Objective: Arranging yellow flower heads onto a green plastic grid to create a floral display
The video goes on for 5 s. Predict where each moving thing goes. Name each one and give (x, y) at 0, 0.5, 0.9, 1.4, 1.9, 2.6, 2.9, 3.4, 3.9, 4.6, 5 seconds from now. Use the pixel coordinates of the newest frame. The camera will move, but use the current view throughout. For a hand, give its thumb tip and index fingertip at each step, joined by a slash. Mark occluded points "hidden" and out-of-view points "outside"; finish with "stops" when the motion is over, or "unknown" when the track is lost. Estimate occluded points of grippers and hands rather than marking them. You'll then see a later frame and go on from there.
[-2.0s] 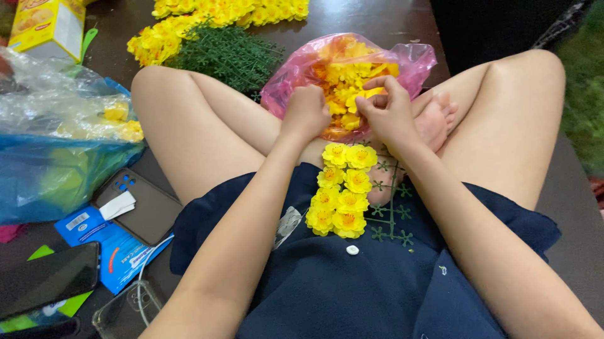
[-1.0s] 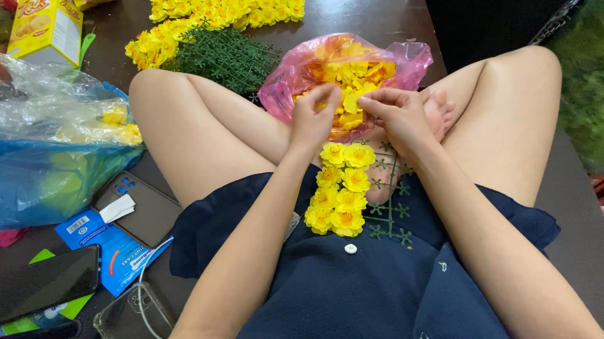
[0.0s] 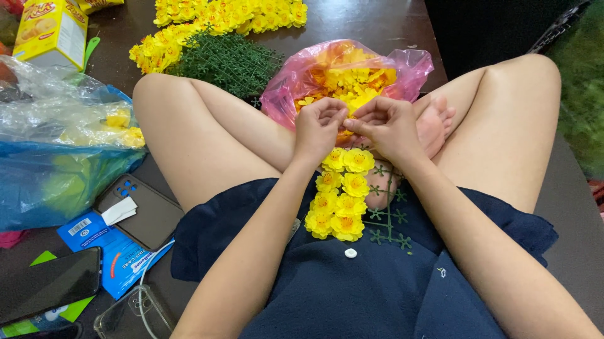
yellow fabric flower head: (348, 115) (349, 112) (386, 85) (392, 85) (357, 103) (356, 99) (353, 103) (370, 103) (347, 102) stops
left hand: (346, 108)/(345, 103) (346, 111)/(350, 106) (333, 93)/(334, 94) (360, 105)/(359, 96) (349, 97)/(345, 89) (356, 106)/(344, 96) (346, 103)/(341, 99) (327, 94)/(326, 94) (331, 97)/(332, 94) (343, 94)/(346, 89) (346, 98)/(348, 94)
right hand: (344, 123)/(354, 115) (343, 117)/(360, 107) (379, 91)/(384, 79) (388, 84)/(392, 76) (349, 128)/(358, 87) (356, 109)/(370, 85) (356, 114)/(370, 89) (357, 116)/(361, 97) (351, 104)/(356, 88) (343, 113)/(353, 101) (346, 109)/(356, 98)

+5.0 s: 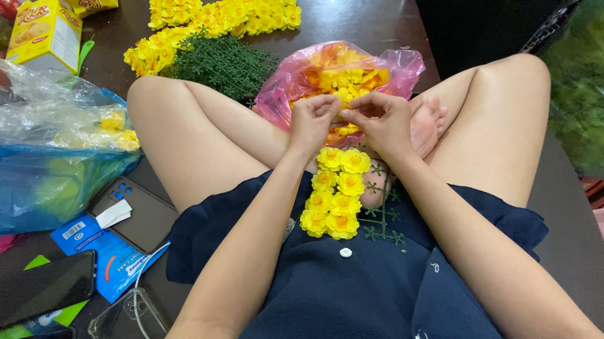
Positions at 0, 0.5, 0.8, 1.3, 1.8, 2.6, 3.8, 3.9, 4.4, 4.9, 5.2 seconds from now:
yellow fabric flower head: (343, 105) (348, 103) (377, 88) (382, 95) (364, 100) (356, 101) (354, 95) (355, 95) (367, 93) (370, 94) (375, 77)
left hand: (339, 99)/(341, 95) (334, 92)/(338, 89) (334, 106)/(333, 103) (356, 118)/(355, 120) (332, 99)/(329, 96) (346, 103)/(338, 103) (341, 98)/(335, 107) (342, 99)/(336, 107) (337, 100)/(333, 100) (327, 97)/(320, 92) (327, 98)/(322, 91)
right hand: (339, 110)/(349, 100) (337, 113)/(345, 91) (366, 84)/(369, 80) (376, 94)/(376, 82) (353, 99)/(359, 86) (351, 111)/(365, 89) (339, 111)/(354, 85) (345, 110)/(359, 88) (350, 105)/(368, 84) (357, 104)/(374, 81) (356, 78)/(376, 67)

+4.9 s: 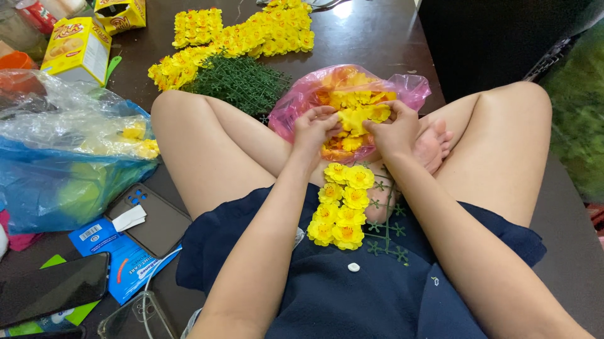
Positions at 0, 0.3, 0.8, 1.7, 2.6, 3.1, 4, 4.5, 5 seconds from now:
yellow fabric flower head: (378, 113) (384, 98) (372, 110) (351, 120) (351, 124) (353, 120) (357, 118) stops
left hand: (337, 114)/(332, 109) (338, 115)/(333, 109) (359, 122)/(349, 120) (343, 122)/(342, 118) (345, 117)/(346, 117) (346, 118)/(347, 118) (346, 115)/(347, 116) (349, 120)/(340, 108) (350, 121)/(342, 109)
right hand: (366, 122)/(383, 101) (366, 98)/(385, 89) (356, 123)/(374, 100) (346, 123)/(349, 115) (345, 130)/(357, 121) (346, 130)/(357, 122) (355, 116)/(367, 106) (354, 117)/(366, 106) (359, 113)/(369, 106)

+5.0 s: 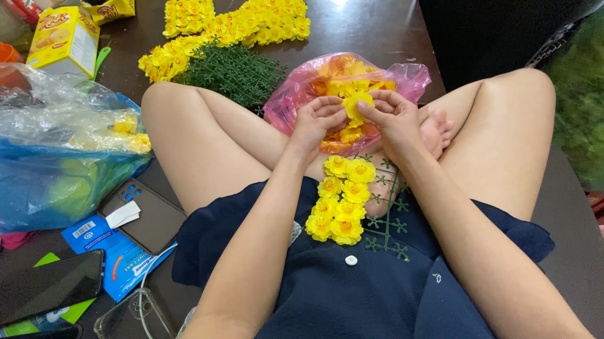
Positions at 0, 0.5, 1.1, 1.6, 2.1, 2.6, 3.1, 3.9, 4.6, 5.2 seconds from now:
yellow fabric flower head: (358, 105) (362, 106) (370, 103) (364, 128) (348, 139) stops
left hand: (347, 111)/(339, 99) (353, 119)/(348, 110) (354, 130)/(350, 128) (347, 160)/(351, 150) (334, 144)/(340, 136) (335, 146)/(345, 137) (335, 144)/(345, 135) (332, 144)/(343, 136) (334, 144)/(343, 137) (338, 141)/(343, 134)
right hand: (357, 102)/(367, 94) (359, 103)/(368, 95) (367, 100)/(374, 98) (356, 132)/(366, 121) (349, 140)/(359, 133) (347, 141)/(356, 133) (348, 143)/(357, 135) (346, 142)/(353, 134) (348, 146)/(355, 135) (347, 140)/(356, 133)

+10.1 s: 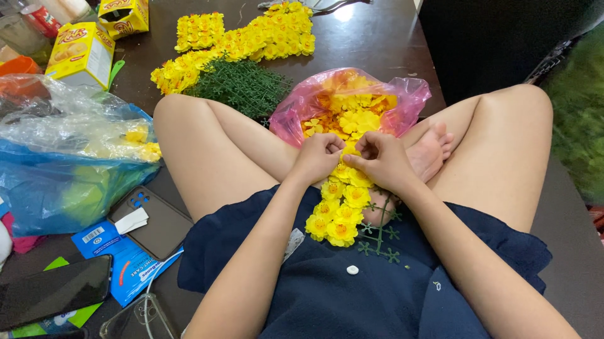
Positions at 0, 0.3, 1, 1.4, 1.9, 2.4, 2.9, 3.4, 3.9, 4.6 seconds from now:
yellow fabric flower head: hidden hidden hidden hidden hidden hidden hidden hidden (345, 114) (361, 125)
left hand: (339, 153)/(344, 151) (339, 153)/(343, 151) (344, 135)/(346, 146) (360, 144)/(352, 148) (349, 145)/(348, 154) (347, 150)/(346, 156) (346, 147)/(335, 162) (303, 132)/(312, 129) (322, 125)/(319, 129) (324, 129)/(335, 124)
right hand: (346, 159)/(357, 153) (346, 160)/(357, 153) (345, 159)/(357, 153) (366, 135)/(366, 134) (361, 139)/(361, 139) (350, 139)/(352, 139) (333, 127)/(328, 120) (332, 128)/(332, 121) (334, 113)/(339, 117) (361, 135)/(358, 136)

